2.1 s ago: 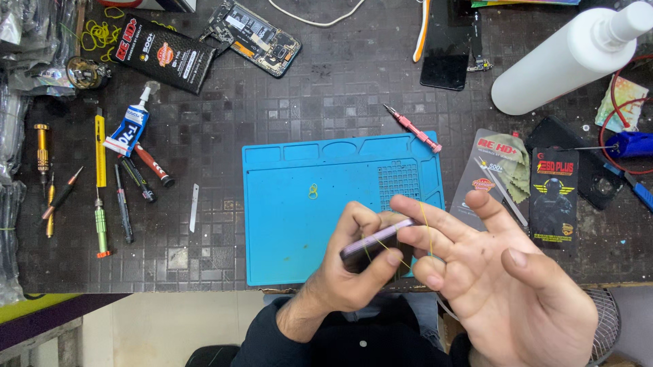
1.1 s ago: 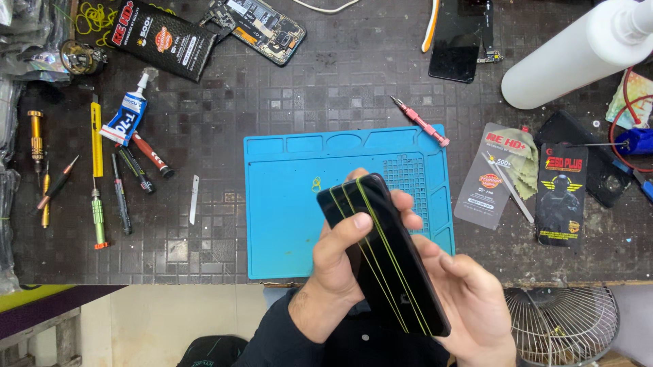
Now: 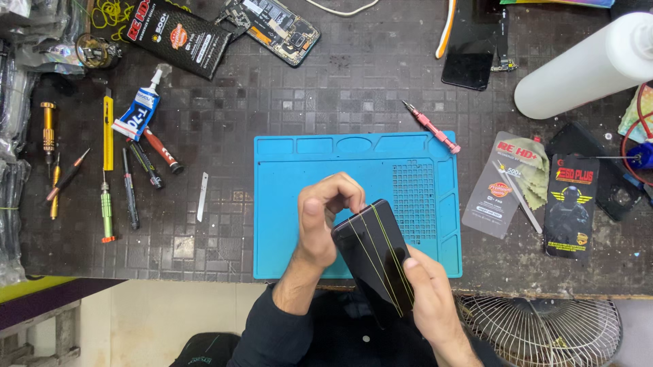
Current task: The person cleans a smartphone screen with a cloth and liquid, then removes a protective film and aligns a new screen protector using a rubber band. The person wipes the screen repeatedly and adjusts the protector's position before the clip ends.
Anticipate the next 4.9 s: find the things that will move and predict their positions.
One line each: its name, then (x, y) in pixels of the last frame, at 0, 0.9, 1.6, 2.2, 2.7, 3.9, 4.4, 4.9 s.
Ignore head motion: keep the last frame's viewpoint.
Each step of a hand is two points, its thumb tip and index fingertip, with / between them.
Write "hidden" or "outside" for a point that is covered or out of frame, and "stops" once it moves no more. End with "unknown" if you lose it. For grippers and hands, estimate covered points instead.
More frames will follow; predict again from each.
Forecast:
black smartphone: (375, 259) (379, 259) (379, 258) (333, 195) (329, 197) (330, 204) (335, 210) (337, 209)
yellow rubber band: (380, 259) (381, 260) (380, 258) (337, 192) (333, 194) (334, 200) (339, 208) (341, 207)
left hand: (309, 199)/(354, 210) (343, 184)/(359, 207) (336, 179)/(358, 208) (306, 177)/(323, 149) (306, 181)/(317, 151) (301, 185)/(318, 155) (304, 182)/(337, 161) (310, 183)/(341, 160)
right hand: (408, 259)/(384, 242) (402, 261)/(384, 243) (402, 259)/(382, 246) (353, 251)/(395, 225) (359, 251)/(382, 234) (358, 262)/(384, 246) (385, 253)/(395, 237) (389, 250)/(396, 240)

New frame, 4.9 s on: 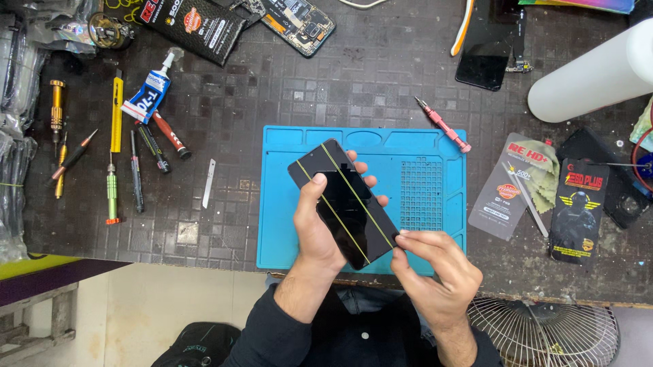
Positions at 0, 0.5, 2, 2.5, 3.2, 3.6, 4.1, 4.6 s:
black smartphone: (345, 204) (361, 207) (350, 276) (358, 279) (299, 238) (302, 226) (339, 234) (350, 240)
yellow rubber band: (349, 202) (363, 205) (352, 276) (359, 279) (301, 238) (304, 226) (341, 234) (353, 240)
yellow rubber band: hidden hidden (334, 176) (334, 176) (334, 176) (349, 182) (369, 190) (389, 200)
left hand: (319, 177)/(351, 155) (325, 192)/(353, 162) (315, 206)/(394, 248) (324, 207)/(405, 250) (239, 193)/(320, 186) (247, 184)/(315, 174) (305, 179)/(368, 189) (305, 188)/(386, 209)
right hand: (395, 248)/(403, 239) (411, 242)/(407, 227) (366, 191)/(352, 212) (377, 203)/(365, 216) (352, 188)/(350, 166) (337, 183)/(341, 180) (374, 182)/(371, 190) (400, 191)/(384, 200)

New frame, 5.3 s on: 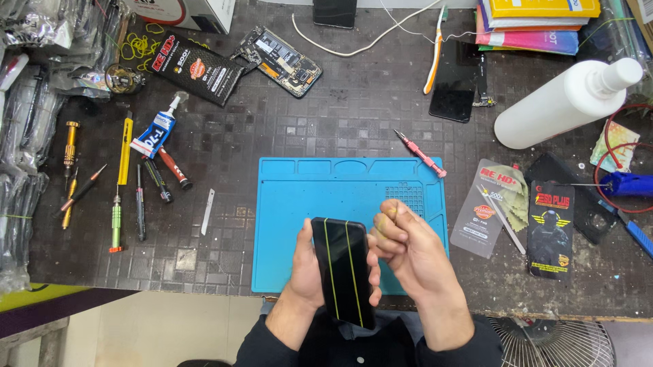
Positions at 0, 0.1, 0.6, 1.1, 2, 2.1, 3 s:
black smartphone: (344, 272) (348, 271) (360, 277) (351, 290) (380, 284) stops
yellow rubber band: (345, 272) (349, 271) (360, 277) (351, 293) (388, 276) stops
yellow rubber band: (392, 211) (393, 220) (393, 222) (368, 246) (381, 282) (384, 278) (379, 284)
left hand: (302, 218)/(371, 245) (310, 216)/(375, 235) (324, 222)/(389, 234) (348, 230)/(391, 262) (380, 303)/(385, 257) (388, 303)/(393, 262) (375, 302)/(377, 256)
right hand: (400, 200)/(390, 219) (397, 203)/(388, 225) (391, 228)/(379, 230) (395, 286)/(375, 262) (395, 319)/(384, 304) (391, 308)/(382, 294) (397, 316)/(388, 307)

